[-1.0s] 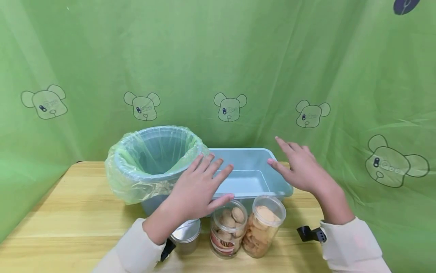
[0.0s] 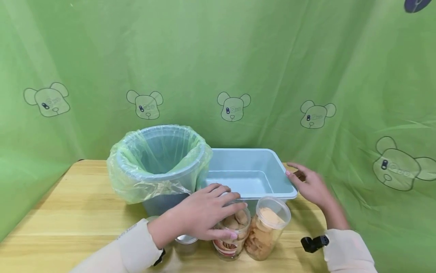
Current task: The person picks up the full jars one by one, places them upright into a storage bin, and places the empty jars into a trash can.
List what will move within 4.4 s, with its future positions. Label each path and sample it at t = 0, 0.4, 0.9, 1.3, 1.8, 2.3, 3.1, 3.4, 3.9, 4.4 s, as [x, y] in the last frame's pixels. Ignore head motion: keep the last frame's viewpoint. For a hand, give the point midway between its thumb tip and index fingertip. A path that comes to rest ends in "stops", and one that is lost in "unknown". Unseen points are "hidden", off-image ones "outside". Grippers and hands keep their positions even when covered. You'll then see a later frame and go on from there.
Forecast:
left hand: [251, 218] [253, 225] [255, 225] [256, 224] [256, 227] [255, 226] [254, 229] [253, 230] [253, 231] [251, 226]

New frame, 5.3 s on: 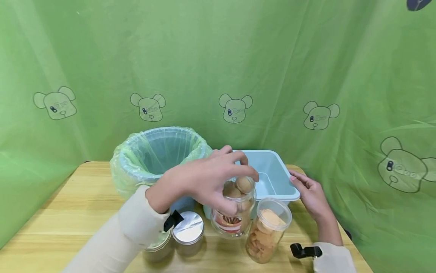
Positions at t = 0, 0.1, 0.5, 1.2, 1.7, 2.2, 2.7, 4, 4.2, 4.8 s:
red-labeled jar of round cookies: [234, 207] [234, 202] [233, 181] [236, 161] [235, 168] [233, 176] [231, 183] [231, 184] [230, 185] hidden
left hand: [258, 194] [259, 190] [256, 170] [259, 151] [260, 159] [256, 171] [254, 175] [252, 177] [251, 177] [255, 176]

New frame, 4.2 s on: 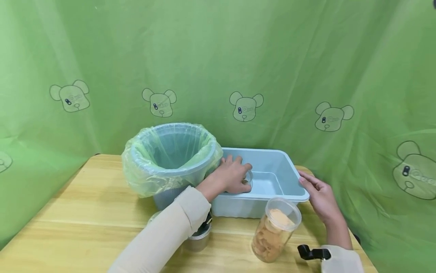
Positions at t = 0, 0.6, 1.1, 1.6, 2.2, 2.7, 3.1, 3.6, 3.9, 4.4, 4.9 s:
clear jar of orange crackers: [275, 231] [275, 231] [275, 231] [275, 231] [275, 231] [275, 231] [275, 232] [273, 232] [274, 230] [281, 221] [289, 200]
left hand: [259, 176] [264, 176] [272, 180] [282, 188] [297, 212] [304, 224] [303, 225] [299, 226] [301, 226] [307, 215] [316, 189]

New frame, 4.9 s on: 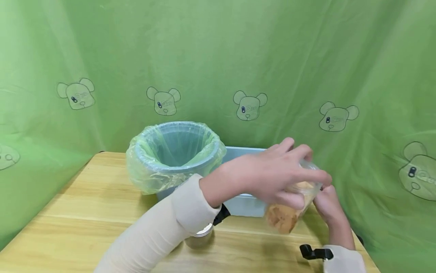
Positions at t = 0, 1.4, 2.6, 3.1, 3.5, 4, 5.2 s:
clear jar of orange crackers: [292, 199] [278, 167] [271, 179] stops
left hand: [320, 188] [304, 157] [291, 176] [293, 174] [294, 174] [293, 166] [228, 145]

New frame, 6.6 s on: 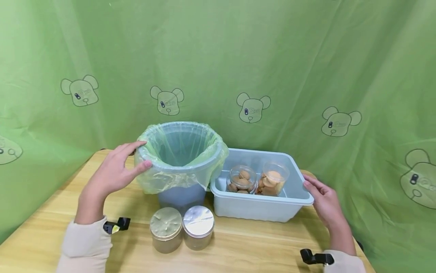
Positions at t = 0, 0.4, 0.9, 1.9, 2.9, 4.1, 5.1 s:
empty clear jar with silver lid: [198, 227] [198, 227] [198, 227] [198, 227] [198, 227] [203, 235] [197, 185]
right hand: [312, 177] [321, 174] [317, 163] [219, 212] [201, 229] [205, 240] [196, 186]

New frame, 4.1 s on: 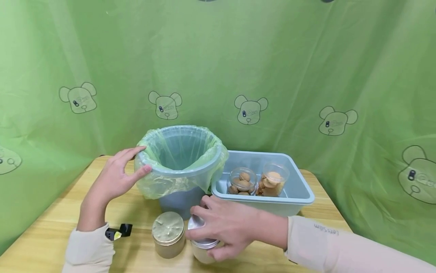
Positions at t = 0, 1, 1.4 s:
empty clear jar with silver lid: [206, 238] [198, 188] hidden
right hand: [208, 243] [198, 189] unknown

